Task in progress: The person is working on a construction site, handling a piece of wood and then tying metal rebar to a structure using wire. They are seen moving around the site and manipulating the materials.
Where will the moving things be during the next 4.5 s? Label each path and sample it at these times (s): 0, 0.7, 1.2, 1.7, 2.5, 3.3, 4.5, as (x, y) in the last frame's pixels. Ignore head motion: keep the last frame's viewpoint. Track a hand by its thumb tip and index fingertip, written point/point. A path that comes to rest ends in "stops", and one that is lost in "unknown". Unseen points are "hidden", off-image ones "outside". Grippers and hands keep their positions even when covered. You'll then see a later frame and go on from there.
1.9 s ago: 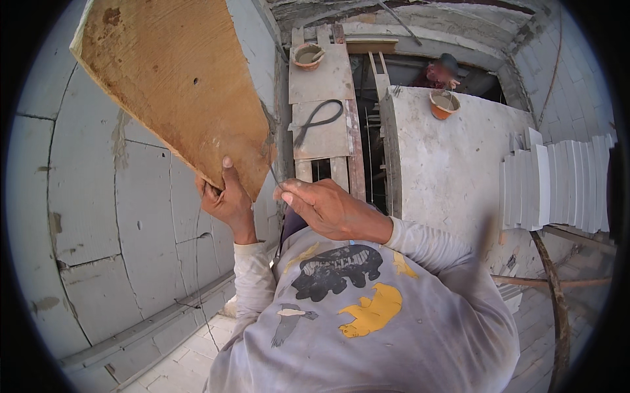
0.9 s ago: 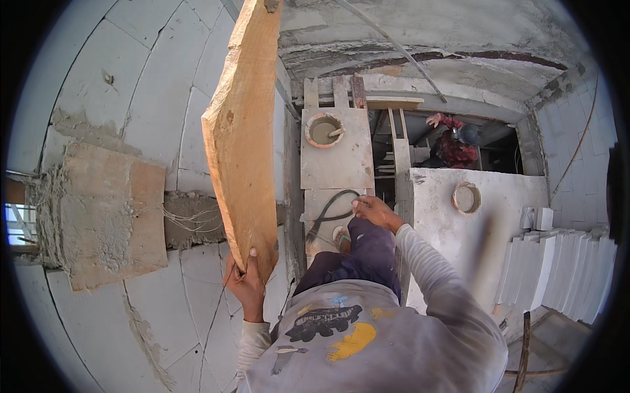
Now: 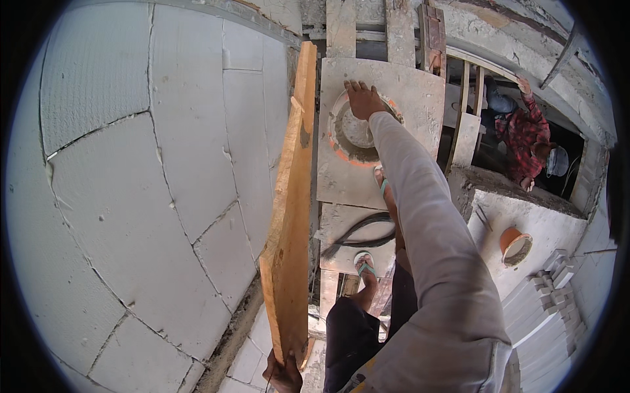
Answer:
wooden board: (290, 211) (270, 278) (265, 291) (264, 267) hidden hidden hidden
orange mortar bucket with trowel: (362, 130) (355, 191) (363, 254) (341, 331) (341, 331) hidden hidden
left hand: (290, 354)/(278, 347) (279, 374)/(271, 367) (284, 379)/(276, 373) (289, 382)/(277, 374) unknown
right hand: (353, 98)/(349, 83) (349, 222)/(355, 220) (357, 273)/(360, 269) (325, 295)/(322, 285) outside unknown

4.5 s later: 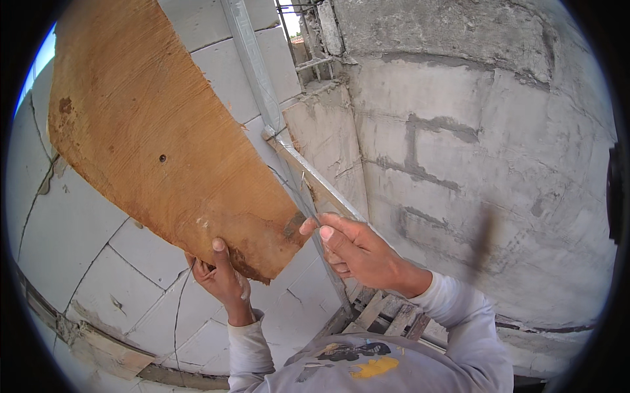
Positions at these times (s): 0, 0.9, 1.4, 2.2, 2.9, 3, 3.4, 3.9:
wooden board: (153, 133) (167, 132) (167, 131) (172, 148) (175, 108) (176, 103) (131, 194) (147, 250)
long thin tie wire: (295, 196) (314, 193) (306, 185) (302, 202) (336, 160) (339, 157) (308, 175) (310, 161)
left hand: (218, 241)/(206, 224) (232, 250)/(215, 232) (233, 256)/(215, 236) (183, 303)/(187, 273) (247, 309)/(270, 297) (246, 325)/(268, 309) (253, 277)/(236, 247) (255, 270)/(243, 260)
right hand: (319, 239)/(303, 242) (312, 220)/(309, 202) (284, 203)/(288, 197) (281, 215)/(290, 206) (312, 173)/(314, 161) (312, 170)/(315, 157) (304, 209)/(303, 185) (345, 171)/(329, 155)

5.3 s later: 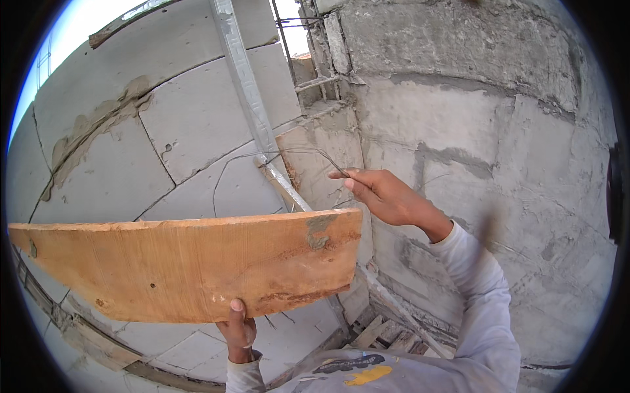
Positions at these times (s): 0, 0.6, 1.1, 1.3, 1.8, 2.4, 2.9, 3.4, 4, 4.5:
wooden board: (167, 270) (161, 289) (167, 272) (162, 255) (167, 196) (162, 206) (153, 186) (121, 157) (139, 153) (140, 138)
long thin tie wire: (281, 151) (288, 143) (286, 191) (310, 192) (313, 197) (300, 202) (307, 163) (299, 114) (269, 71) (313, 102)
left hand: (231, 299)/(217, 277) (224, 318)/(206, 295) (242, 301)/(230, 277) (236, 289)/(222, 266) (244, 268)/(226, 248) (247, 268)/(227, 248) (213, 243)/(202, 225) (172, 230)/(155, 208) (169, 215)/(153, 194) (147, 185)/(137, 173)
right hand: (348, 177)/(330, 175) (380, 139)/(368, 128) (331, 183)/(320, 202) (346, 183)/(335, 183) (347, 202)/(332, 205) (319, 222)/(298, 218) (351, 182)/(344, 173) (345, 118)/(345, 112) (324, 121)/(309, 129) (391, 143)/(391, 147)

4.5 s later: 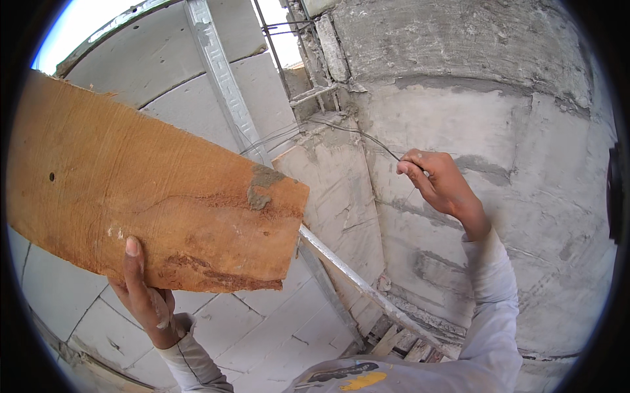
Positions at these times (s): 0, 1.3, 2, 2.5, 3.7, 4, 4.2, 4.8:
wooden board: (113, 187) (125, 200) (147, 370) outside outside (280, 386) stops
long thin tie wire: (310, 122) (290, 42) (230, 180) hidden (346, 108) (351, 80) (295, 78) (276, 61)
left hand: (126, 245)/(117, 224) (175, 268)/(150, 239) outside outside outside outside outside (270, 119)/(249, 75)
right hand: (405, 164)/(403, 167) (376, 108)/(361, 122) (381, 141)/(376, 156) (376, 127)/(374, 131) (411, 135)/(406, 135) (411, 123)/(408, 125) (417, 105)/(411, 104) (325, 77)/(316, 99)

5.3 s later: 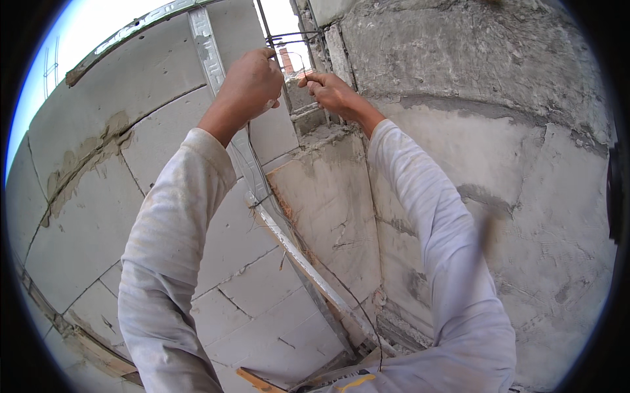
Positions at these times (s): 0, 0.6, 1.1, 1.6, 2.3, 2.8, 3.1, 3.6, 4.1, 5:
long thin tie wire: (290, 54) (302, 67) (283, 53) (290, 67) (289, 80) (291, 78) (292, 76) (302, 71) (300, 71) (295, 75)
left hand: (274, 71)/(274, 61) (295, 65)/(290, 60) (272, 51)/(271, 55) (284, 61)/(284, 62) (285, 88)/(275, 83) (284, 79)/(276, 74) (300, 75)/(283, 79) (297, 72)/(297, 75) (287, 77)/(291, 75) (294, 78)/(294, 75)
right hand: (305, 84)/(301, 89) (308, 80)/(306, 76) (306, 46)/(305, 46) (302, 56)/(317, 50) (304, 73)/(315, 59) (303, 74)/(313, 60) (303, 72)/(313, 62) (307, 75)/(307, 75) (305, 77)/(307, 83) (305, 74)/(317, 76)

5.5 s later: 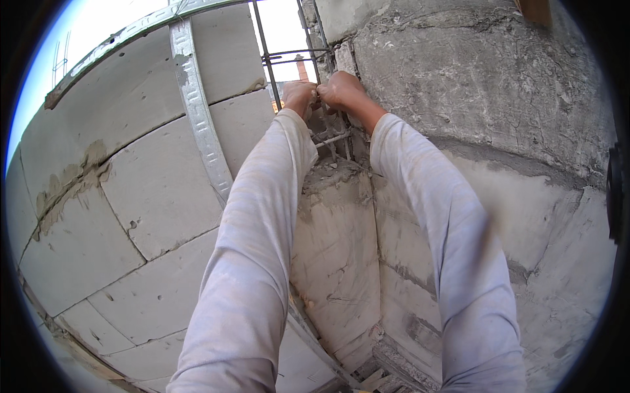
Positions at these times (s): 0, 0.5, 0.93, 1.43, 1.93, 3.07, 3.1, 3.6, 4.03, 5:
long thin tie wire: (317, 92) (338, 93) (353, 95) (340, 92) (352, 95) (345, 84) (341, 86) (362, 124) (315, 142) (300, 77)
left hand: (329, 88)/(325, 90) (335, 80)/(335, 83) (338, 84)/(342, 84) (322, 86)/(326, 85) (334, 83)/(339, 84) (311, 87)/(306, 86) (307, 89)/(303, 89) (332, 124)/(341, 123) (296, 122)/(309, 119) (267, 93)/(264, 94)
right hand: (330, 89)/(344, 93) (338, 93)/(353, 100) (361, 104)/(363, 104) (347, 99)/(353, 99) (356, 95)/(362, 79) (376, 111)/(376, 108) (373, 111)/(374, 109) (379, 121)/(377, 115) (352, 168)/(341, 151) (322, 55)/(316, 54)

